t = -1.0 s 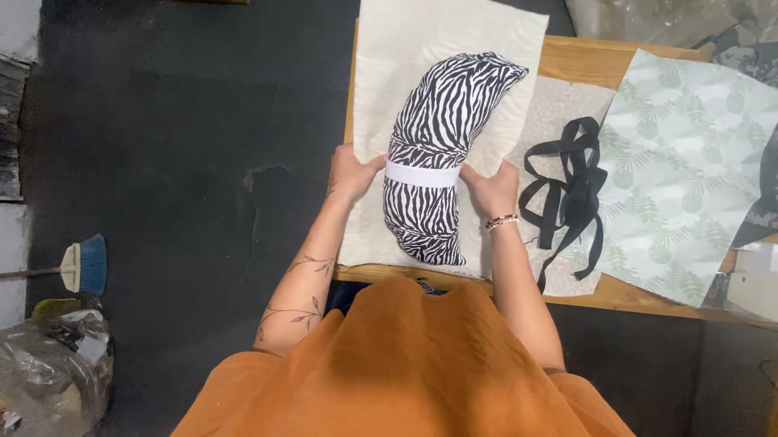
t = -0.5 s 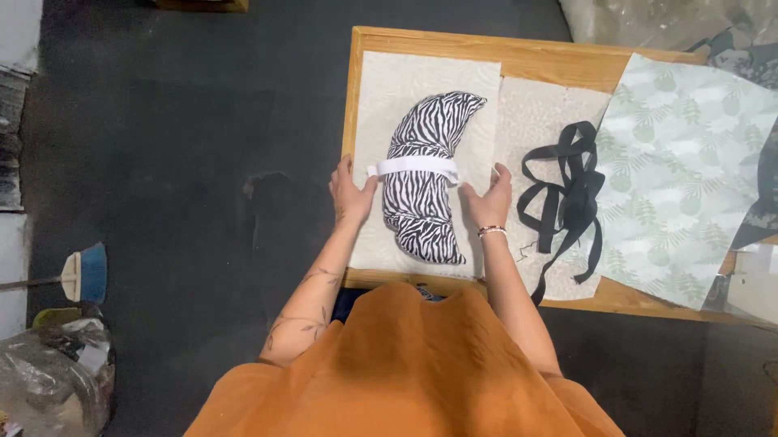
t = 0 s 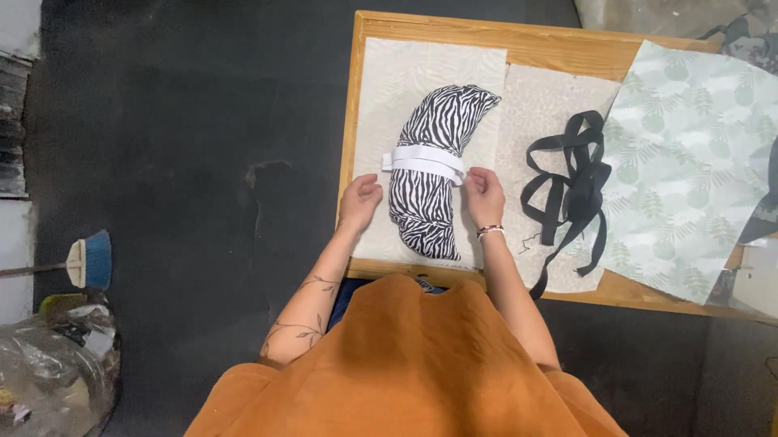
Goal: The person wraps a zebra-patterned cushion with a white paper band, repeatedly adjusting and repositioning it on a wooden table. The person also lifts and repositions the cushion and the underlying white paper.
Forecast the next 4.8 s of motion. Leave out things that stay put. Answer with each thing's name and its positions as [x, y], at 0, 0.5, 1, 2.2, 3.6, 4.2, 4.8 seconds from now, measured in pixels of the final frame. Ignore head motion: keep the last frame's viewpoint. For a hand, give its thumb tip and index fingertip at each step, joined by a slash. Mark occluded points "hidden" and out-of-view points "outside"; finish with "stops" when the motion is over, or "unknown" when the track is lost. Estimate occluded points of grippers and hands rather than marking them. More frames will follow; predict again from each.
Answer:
white paper band: [425, 159] [425, 159] [425, 159] [425, 159] [463, 195] stops
left hand: [380, 191]/[374, 176] [385, 184]/[381, 175] [373, 191]/[378, 191] [372, 194]/[374, 193] [454, 226]/[446, 211] [402, 210]/[395, 192] [403, 205]/[398, 192]
right hand: [467, 178]/[472, 169] [471, 180]/[471, 173] [502, 209]/[499, 205] [496, 200]/[493, 197] [510, 172]/[510, 166] [523, 176]/[530, 168] [522, 186]/[522, 168]

